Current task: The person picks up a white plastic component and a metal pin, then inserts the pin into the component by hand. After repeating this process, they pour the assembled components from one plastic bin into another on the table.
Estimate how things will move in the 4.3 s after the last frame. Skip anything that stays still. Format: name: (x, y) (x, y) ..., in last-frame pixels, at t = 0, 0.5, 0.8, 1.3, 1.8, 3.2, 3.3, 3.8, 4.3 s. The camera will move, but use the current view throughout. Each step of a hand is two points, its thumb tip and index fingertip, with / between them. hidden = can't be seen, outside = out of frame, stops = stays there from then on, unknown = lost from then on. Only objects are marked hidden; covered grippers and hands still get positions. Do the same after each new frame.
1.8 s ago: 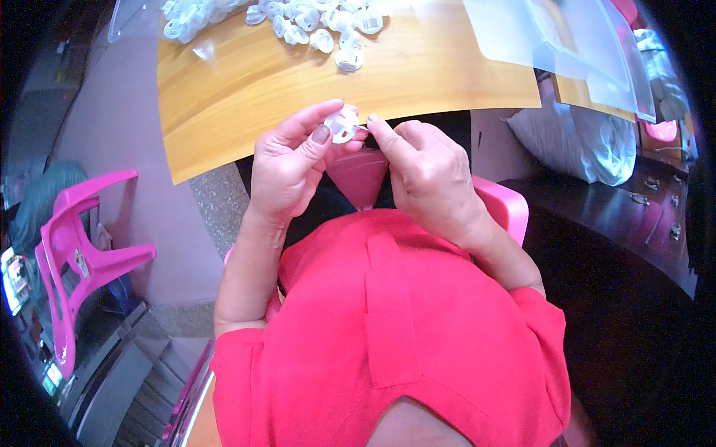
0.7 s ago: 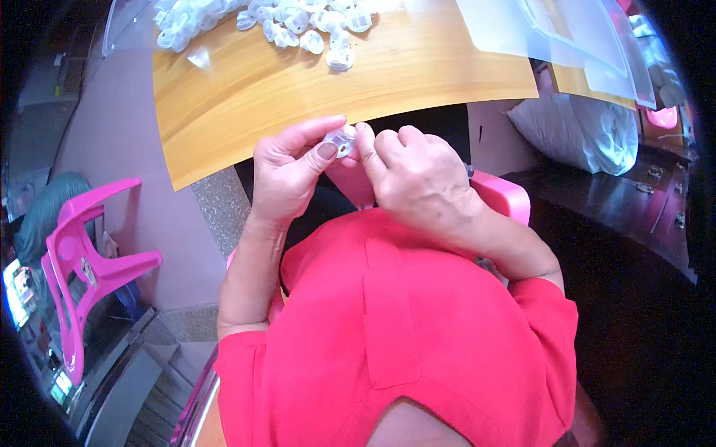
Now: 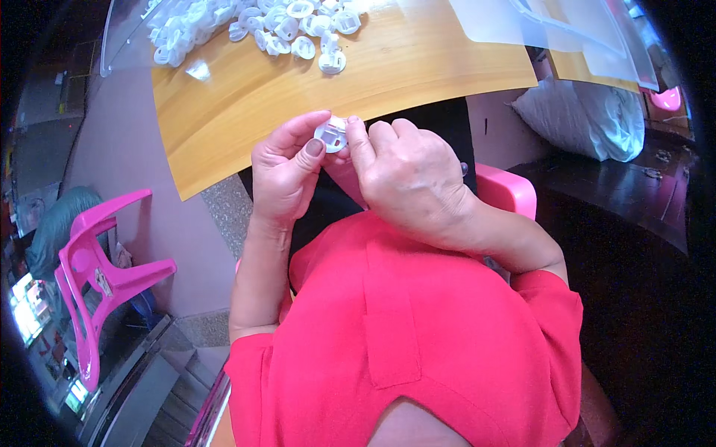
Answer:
white round plastic component: (332, 135) (332, 134) (333, 129) (328, 127) (335, 135) (344, 146) (344, 147) (326, 138) (334, 139)
thin metal screwdriver: (342, 132) (344, 133) (347, 129) (344, 129) (348, 139) (351, 152) (351, 153) (344, 141) (350, 142)
left hand: (318, 142)/(325, 114) (320, 142)/(327, 116) (328, 142)/(322, 110) (326, 141)/(320, 109) (339, 149)/(333, 120) (329, 141)/(346, 128) (328, 140)/(346, 129) (307, 128)/(329, 125) (314, 130)/(333, 124)
right hand: (365, 154)/(370, 135) (363, 159)/(367, 136) (367, 161)/(365, 134) (367, 157)/(356, 133) (360, 163)/(370, 149) (362, 169)/(380, 164) (359, 172)/(379, 168) (369, 163)/(370, 140) (383, 168)/(376, 139)

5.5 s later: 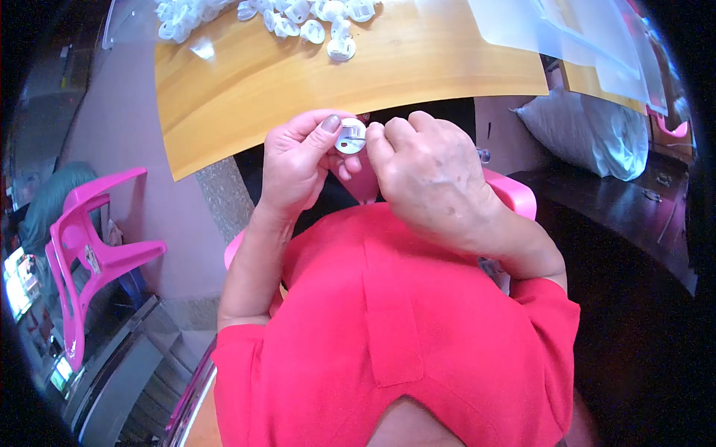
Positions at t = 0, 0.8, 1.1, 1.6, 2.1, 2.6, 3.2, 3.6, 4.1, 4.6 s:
white round plastic component: (350, 136) (356, 149) hidden hidden hidden hidden hidden hidden hidden hidden
white round plastic component: hidden hidden hidden hidden (321, 89) (327, 139) (308, 141) (310, 143) (313, 146) (316, 138)
thin metal screwdriver: (359, 139) (474, 174) (383, 111) (386, 141) (367, 98) (343, 110) (325, 146) (328, 148) (328, 141) (332, 136)
left hand: (328, 118)/(352, 117) (348, 132)/(363, 137) outside (263, 23)/(271, 5) (319, 106)/(312, 91) (321, 156)/(314, 118) (310, 161)/(301, 121) (312, 163)/(304, 125) (313, 164)/(307, 127) (301, 149)/(306, 117)
right hand: (376, 159)/(392, 148) (384, 175)/(394, 166) (421, 139)/(405, 110) (418, 157)/(409, 140) (376, 126)/(365, 107) (344, 138)/(328, 133) (353, 168)/(334, 139) (372, 163)/(331, 136) (351, 169)/(334, 141) (361, 164)/(350, 127)

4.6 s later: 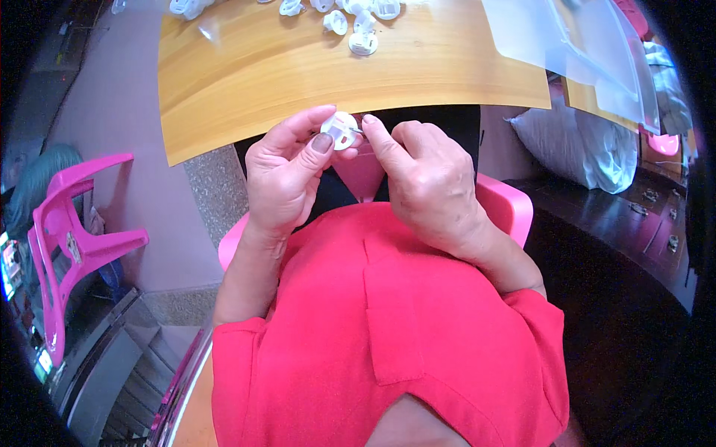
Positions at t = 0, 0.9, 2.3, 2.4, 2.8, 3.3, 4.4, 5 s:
white round plastic component: (340, 131) (345, 142) (344, 141) (345, 144) (350, 151) (348, 143) stops
thin metal screwdriver: (357, 131) (355, 137) (357, 139) (357, 141) (360, 148) (364, 141) (360, 142) (357, 146)
left hand: (325, 140)/(331, 109) (337, 149)/(340, 122) (330, 149)/(335, 121) (332, 153)/(338, 123) (341, 157)/(347, 130) (331, 147)/(341, 119) (346, 149)/(342, 119) (346, 150)/(342, 120)
right hand: (383, 161)/(377, 123) (387, 168)/(374, 126) (382, 167)/(386, 134) (383, 168)/(383, 131) (390, 175)/(381, 141) (391, 170)/(384, 132) (379, 169)/(376, 157) (380, 176)/(374, 152)

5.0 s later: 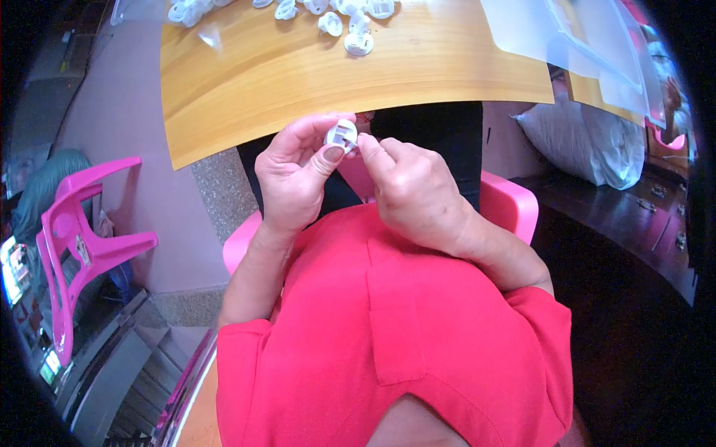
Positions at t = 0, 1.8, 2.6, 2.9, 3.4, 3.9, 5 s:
left hand: (341, 149)/(337, 119) (342, 150)/(347, 124) stops
right hand: (377, 174)/(370, 150) (385, 175)/(385, 157) (399, 177)/(392, 159) (397, 175)/(390, 156) (392, 170)/(398, 166) (396, 173)/(399, 166) (399, 172)/(396, 156)

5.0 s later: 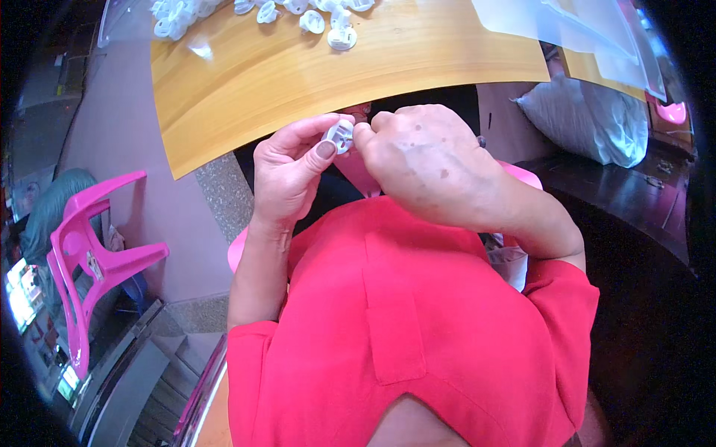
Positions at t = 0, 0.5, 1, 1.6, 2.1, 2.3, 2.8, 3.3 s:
left hand: (332, 145)/(336, 118) (331, 145)/(335, 119) (325, 143)/(331, 116) (327, 141)/(336, 116) (331, 138)/(340, 118) (329, 136)/(338, 116) (328, 135)/(335, 116) (315, 132)/(333, 113)
right hand: (390, 161)/(386, 146) (375, 158)/(378, 142) (374, 159)/(379, 143) (389, 160)/(384, 143) (375, 159)/(372, 138) (370, 155)/(367, 133) (375, 155)/(371, 134) (392, 156)/(383, 141)

